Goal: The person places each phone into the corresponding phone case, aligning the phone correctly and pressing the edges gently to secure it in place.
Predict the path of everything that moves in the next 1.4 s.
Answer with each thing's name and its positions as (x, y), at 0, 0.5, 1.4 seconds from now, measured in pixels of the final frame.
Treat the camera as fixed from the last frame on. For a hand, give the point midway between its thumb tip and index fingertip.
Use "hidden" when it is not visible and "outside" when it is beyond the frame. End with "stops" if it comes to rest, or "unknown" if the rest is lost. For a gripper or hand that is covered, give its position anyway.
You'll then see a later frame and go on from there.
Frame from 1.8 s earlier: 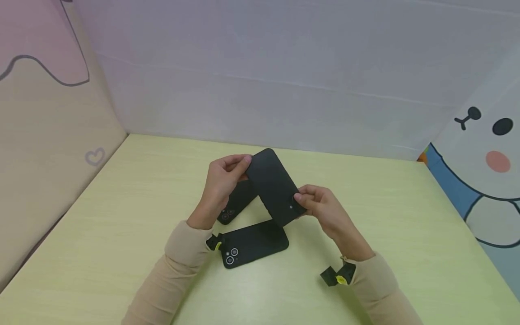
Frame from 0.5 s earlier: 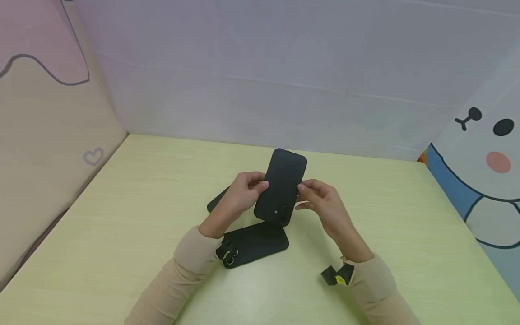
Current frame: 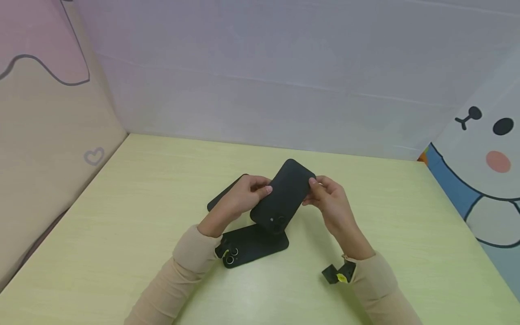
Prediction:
black phone case: (284, 196) (294, 187) (290, 192)
black smartphone: (284, 196) (294, 187) (290, 192)
right hand: (307, 183) (320, 180) (315, 185)

